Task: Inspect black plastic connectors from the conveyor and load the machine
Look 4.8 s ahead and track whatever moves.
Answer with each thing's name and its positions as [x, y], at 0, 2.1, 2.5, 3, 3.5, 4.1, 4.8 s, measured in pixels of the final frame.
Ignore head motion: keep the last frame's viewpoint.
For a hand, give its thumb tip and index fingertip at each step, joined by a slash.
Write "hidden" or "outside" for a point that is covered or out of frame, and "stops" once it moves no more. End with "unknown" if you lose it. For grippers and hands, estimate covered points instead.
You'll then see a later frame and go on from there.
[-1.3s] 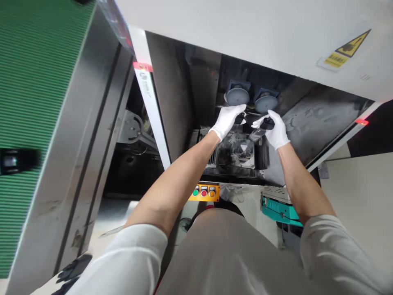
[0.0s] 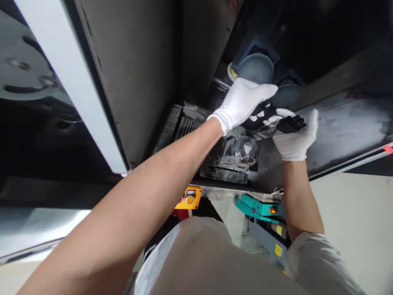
black plastic connector: [291, 125] [207, 168] hidden hidden hidden hidden hidden
right hand: [319, 106]/[285, 113] [195, 192]/[177, 183] unknown

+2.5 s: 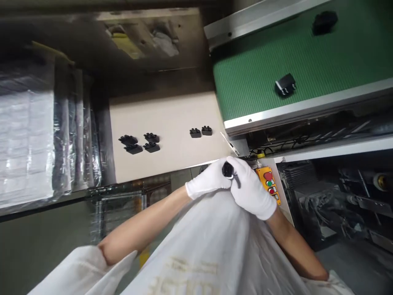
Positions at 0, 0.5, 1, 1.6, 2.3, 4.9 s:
black plastic connector: [228, 170] [121, 140] [88, 124] [71, 126] [53, 140] [365, 215]
left hand: [235, 185]/[238, 170] [136, 151]/[123, 128] [106, 133]/[90, 109] [100, 132]/[63, 104] [92, 161]/[51, 118] [380, 239]/[365, 216]
right hand: [238, 178]/[229, 159] [225, 140]/[228, 139] [228, 141]/[229, 140] [227, 142]/[228, 140] [133, 137]/[131, 144] unknown

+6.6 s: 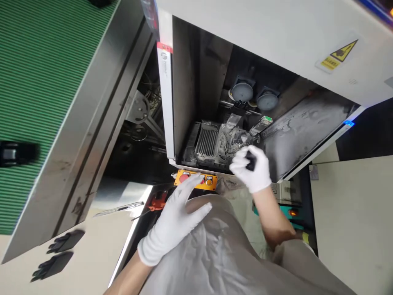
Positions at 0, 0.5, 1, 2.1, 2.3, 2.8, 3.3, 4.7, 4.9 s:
black plastic connector: [251, 161] [268, 111] [271, 114] hidden hidden hidden hidden hidden hidden
black plastic connector: [18, 153] [18, 153] [18, 153] [18, 153] [18, 153] [18, 153] [18, 153] [52, 254] [86, 209]
left hand: [206, 203]/[202, 180] [189, 208]/[185, 200] [201, 204]/[199, 197] [154, 240]/[160, 229] [122, 274]/[131, 263] outside outside outside outside
right hand: [249, 145]/[248, 150] [262, 104]/[264, 109] [261, 107]/[265, 112] unknown

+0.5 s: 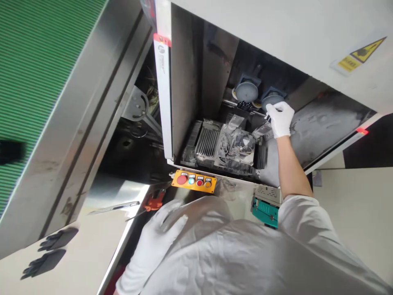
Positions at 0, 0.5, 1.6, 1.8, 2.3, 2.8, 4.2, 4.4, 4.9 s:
black plastic connector: [11, 152] [11, 152] [11, 152] [11, 152] [11, 152] [11, 152] [38, 259] [76, 213] hidden
left hand: [185, 215]/[181, 205] [197, 211]/[196, 201] [146, 247]/[154, 235] [112, 280]/[122, 267] outside outside outside outside unknown

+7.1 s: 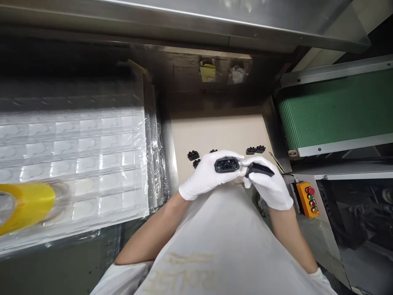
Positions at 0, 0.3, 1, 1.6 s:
black plastic connector: [260, 170] [264, 184] [244, 187] [262, 147]
black plastic connector: [227, 165] [224, 169] [224, 171] [246, 142]
left hand: [243, 174]/[242, 161] [233, 170]/[242, 160] [232, 166]/[241, 162] [244, 147]/[241, 143]
right hand: [247, 175]/[244, 165] [247, 186]/[241, 170] [249, 184]/[228, 173] [260, 148]/[262, 148]

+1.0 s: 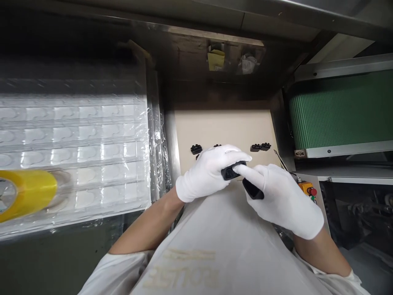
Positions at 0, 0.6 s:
black plastic connector: [252, 188] [270, 146]
black plastic connector: [232, 170] [253, 139]
left hand: [241, 166]/[252, 163] [250, 144]/[247, 140]
right hand: [257, 185]/[236, 173] [267, 146]/[270, 146]

